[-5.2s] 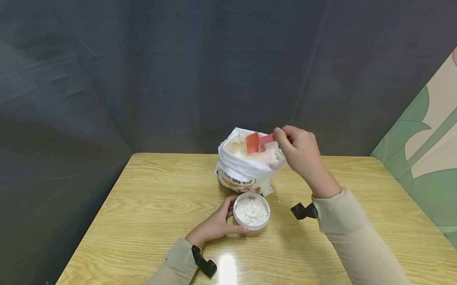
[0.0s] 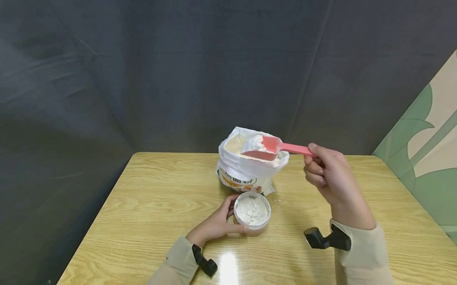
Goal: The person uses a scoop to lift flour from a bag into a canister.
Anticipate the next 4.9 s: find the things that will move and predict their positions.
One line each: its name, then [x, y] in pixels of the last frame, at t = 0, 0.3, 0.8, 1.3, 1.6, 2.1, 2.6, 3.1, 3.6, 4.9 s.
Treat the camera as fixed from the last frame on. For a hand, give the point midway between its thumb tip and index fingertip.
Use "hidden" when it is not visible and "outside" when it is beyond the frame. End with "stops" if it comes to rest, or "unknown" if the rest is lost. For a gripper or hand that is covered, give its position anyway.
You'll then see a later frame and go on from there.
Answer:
pink plastic scoop: [275, 147] [276, 156] [275, 173] [274, 185] [273, 191] [271, 196] [268, 198] [267, 200] [265, 202] [269, 196]
right hand: [312, 155] [317, 162] [317, 176] [312, 183] [308, 186] [298, 188] [292, 190] [288, 194] [284, 196] [289, 200]

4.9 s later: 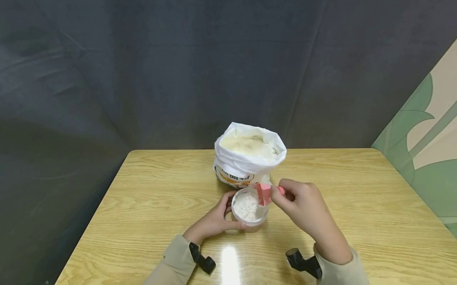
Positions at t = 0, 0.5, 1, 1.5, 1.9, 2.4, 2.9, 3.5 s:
pink plastic scoop: [266, 193] [270, 192] [269, 191] [270, 188] [273, 183] [288, 167] [283, 147] [257, 142]
right hand: [286, 197] [290, 194] [298, 191] [303, 187] [310, 182] [330, 169] [318, 149] [278, 140]

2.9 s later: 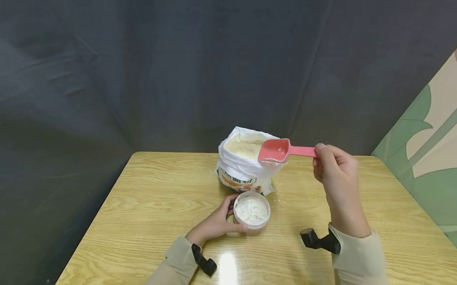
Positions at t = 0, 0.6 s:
pink plastic scoop: [286, 150] [261, 146]
right hand: [320, 153] [281, 144]

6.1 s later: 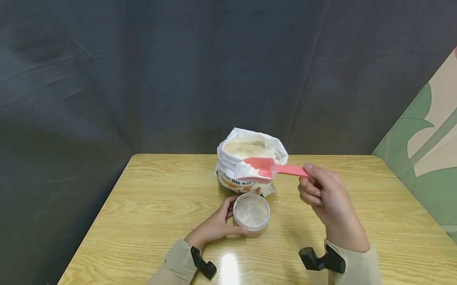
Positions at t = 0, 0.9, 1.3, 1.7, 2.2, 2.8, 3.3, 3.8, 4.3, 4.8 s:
pink plastic scoop: [270, 169] [269, 189] [268, 193] [266, 195] [267, 196] [270, 196] [274, 195] [286, 188] [295, 177] [294, 178]
right hand: [310, 175] [304, 187] [297, 188] [290, 190] [289, 194] [289, 198] [295, 198] [315, 188] [324, 182] [319, 185]

